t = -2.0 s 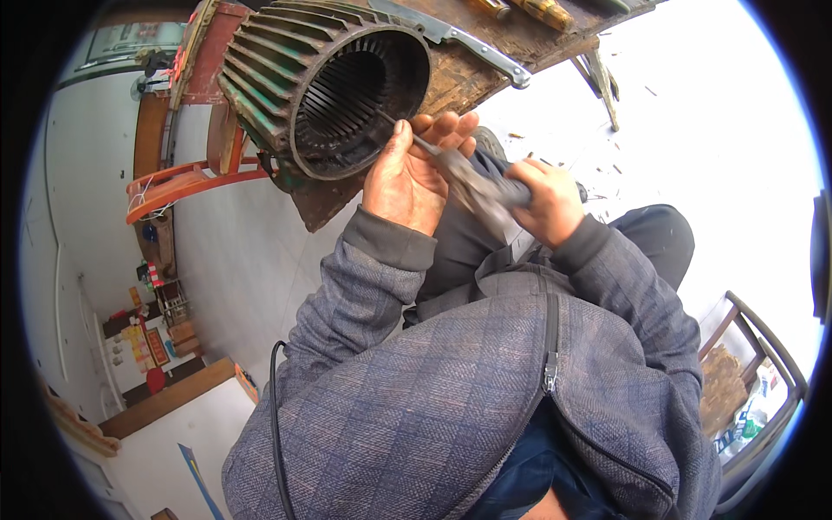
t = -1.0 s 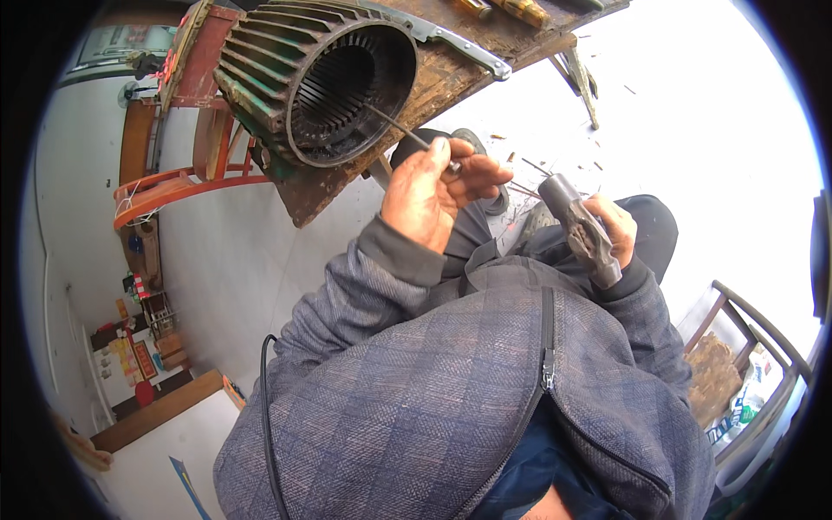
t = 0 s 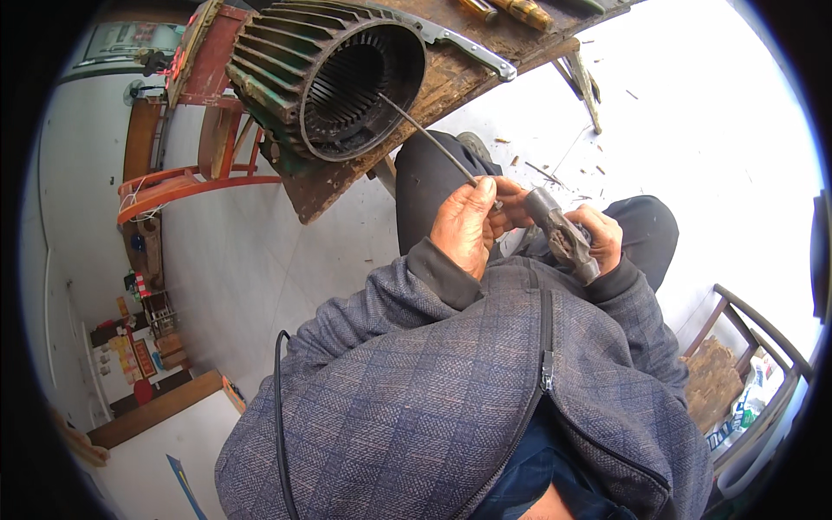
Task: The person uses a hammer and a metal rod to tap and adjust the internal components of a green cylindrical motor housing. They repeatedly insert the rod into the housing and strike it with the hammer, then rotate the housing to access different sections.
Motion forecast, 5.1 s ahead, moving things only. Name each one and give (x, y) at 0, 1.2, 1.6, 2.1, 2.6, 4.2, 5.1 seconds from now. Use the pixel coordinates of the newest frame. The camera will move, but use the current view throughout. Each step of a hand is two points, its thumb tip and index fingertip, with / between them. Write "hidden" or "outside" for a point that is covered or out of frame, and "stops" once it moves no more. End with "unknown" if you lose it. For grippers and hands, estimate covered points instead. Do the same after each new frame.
hammer with black taped handle: (567, 235) (562, 234) (566, 242) (564, 237) (565, 239) (552, 235) (559, 92)
thin metal rod: (437, 146) (437, 143) (430, 137) (433, 140) (441, 145) (401, 109) (283, 245)
left hand: (483, 178)/(516, 189) (478, 171)/(513, 182) (468, 162)/(508, 173) (473, 167)/(510, 177) (477, 169)/(515, 181) (409, 99)/(450, 108) (325, 245)/(340, 248)
right hand: (557, 240)/(564, 223) (551, 241)/(562, 222) (553, 242)/(563, 225) (552, 243)/(564, 225) (551, 247)/(563, 225) (547, 234)/(557, 216) (594, 101)/(609, 63)

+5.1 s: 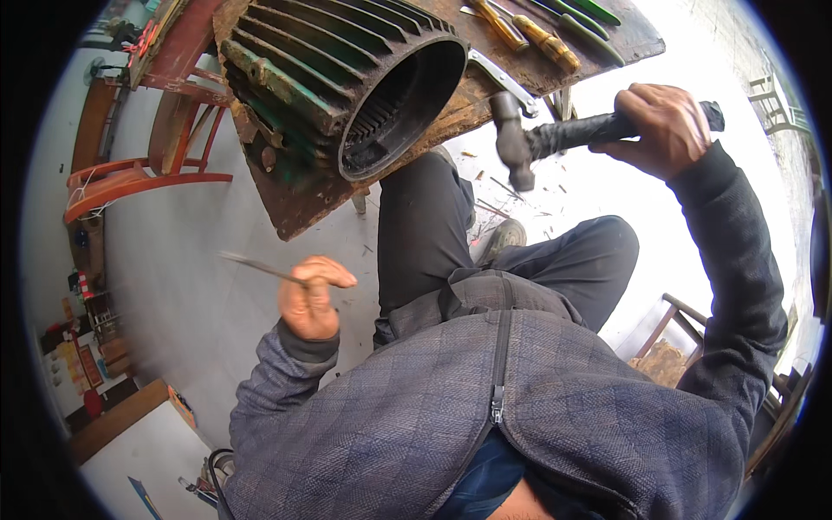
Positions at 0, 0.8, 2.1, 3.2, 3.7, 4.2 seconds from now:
hammer with black taped handle: (572, 134) (470, 106) (478, 128) (464, 111) (467, 91) (489, 48)
thin metal rod: (270, 270) (195, 17) (183, 4) outside outside outside
left hand: (322, 273)/(335, 274) (208, 16)/(239, 15) (202, 16)/(235, 15) (206, 10)/(235, 12) stops
right hand: (603, 147)/(625, 118) (516, 87)/(518, 65) (501, 86)/(506, 68) (506, 103)/(514, 58) (514, 76)/(529, 41) (529, 47)/(540, 9)

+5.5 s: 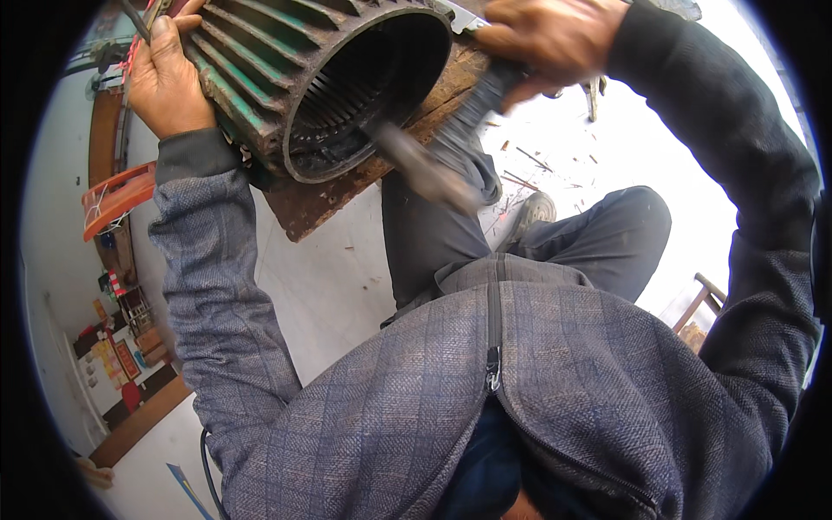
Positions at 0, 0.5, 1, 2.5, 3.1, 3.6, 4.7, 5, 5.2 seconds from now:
green finned motor housing: (315, 73) (312, 73) (310, 70) (306, 77) (305, 84) (300, 83) (307, 34) stops
hammer with black taped handle: (465, 120) (426, 115) (438, 106) hidden hidden hidden outside stops
thin metal rod: (137, 22) (140, 22) (141, 21) (122, 41) (118, 46) (115, 42) hidden outside hidden
left hand: (157, 26)/(196, 13) (159, 27)/(194, 16) (162, 24)/(198, 14) (149, 50)/(187, 32) (145, 55)/(185, 33) (144, 55)/(185, 34) outside/(495, 59) outside/(510, 16) outside
right hand: (505, 77)/(511, 44) (487, 86)/(503, 49) (509, 70)/(521, 45) (500, 98)/(474, 77) (437, 104)/(376, 63) (433, 110)/(386, 70) (583, 229)/(581, 192) (622, 261)/(632, 229) (634, 269)/(644, 255)

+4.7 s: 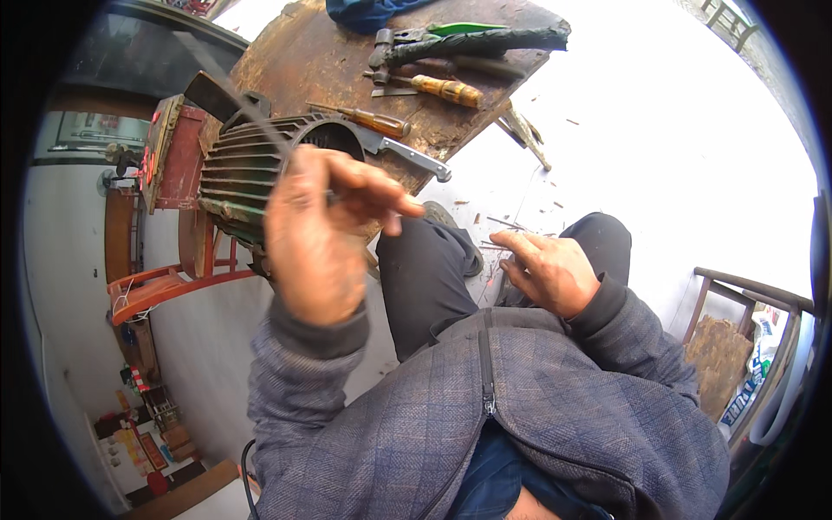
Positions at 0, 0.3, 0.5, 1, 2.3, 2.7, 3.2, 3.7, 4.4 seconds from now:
thin metal rod: (247, 107) (367, 90) hidden hidden (720, 35) (773, 92) (745, 67) (760, 86) (765, 105)
left hand: (294, 157)/(348, 181) (388, 102)/(414, 117) (367, 81)/(387, 92) (382, 44)/(409, 41) (714, 90)/(712, 90) (758, 142)/(752, 136) (733, 116)/(729, 111) (744, 126)/(740, 123) (747, 147)/(741, 133)
right hand: (514, 266)/(501, 236) (563, 282)/(562, 251) (579, 285)/(585, 269) (650, 311)/(660, 304) unknown

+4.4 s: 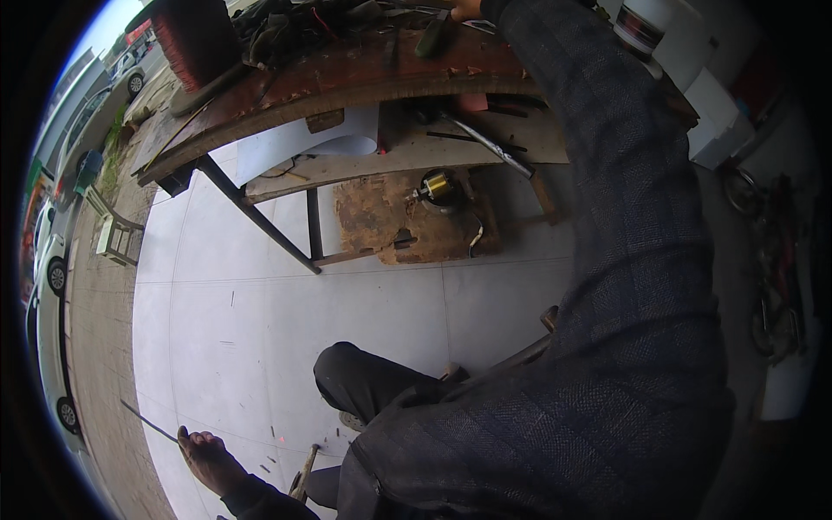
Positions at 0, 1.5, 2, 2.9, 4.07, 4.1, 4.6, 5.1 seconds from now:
thin metal rod: (153, 425) (365, 41) (373, 45) hidden hidden hidden hidden hidden
left hand: (189, 435)/(184, 422) (360, 71)/(367, 98) (355, 85)/(331, 52) outside outside outside outside outside
right hand: (460, 16)/(455, 1) (523, 112)/(523, 104) (559, 123)/(563, 118) outside outside outside outside outside

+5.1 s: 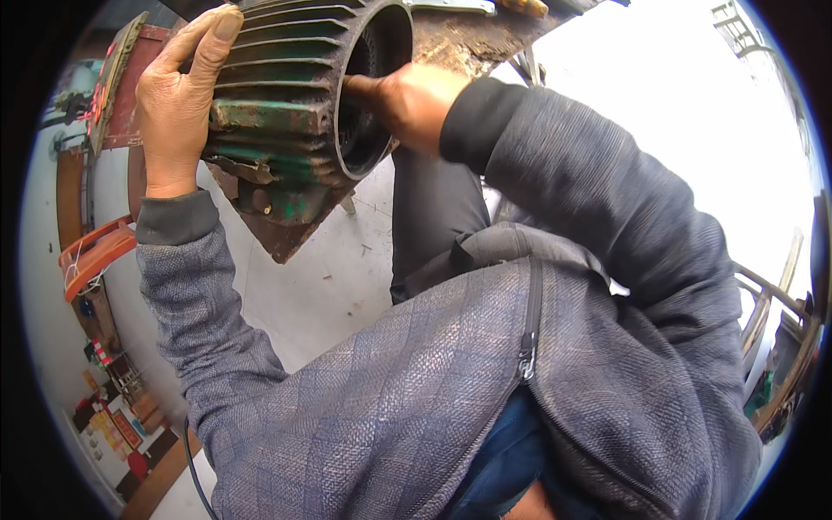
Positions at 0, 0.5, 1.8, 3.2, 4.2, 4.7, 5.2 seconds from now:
flat metal file: (434, 114) (372, 100) (378, 80) (368, 84) (370, 106) stops
left hand: (223, 28)/(225, 11) (227, 16)/(236, 3) (206, 22)/(225, 1) (187, 27)/(226, 7) (189, 30)/(217, 11) stops
right hand: (393, 109)/(343, 77) (421, 110)/(361, 88) (448, 103)/(384, 79) (426, 94)/(369, 67) (442, 133)/(378, 108) (351, 140)/(301, 120) (425, 140)/(366, 116)

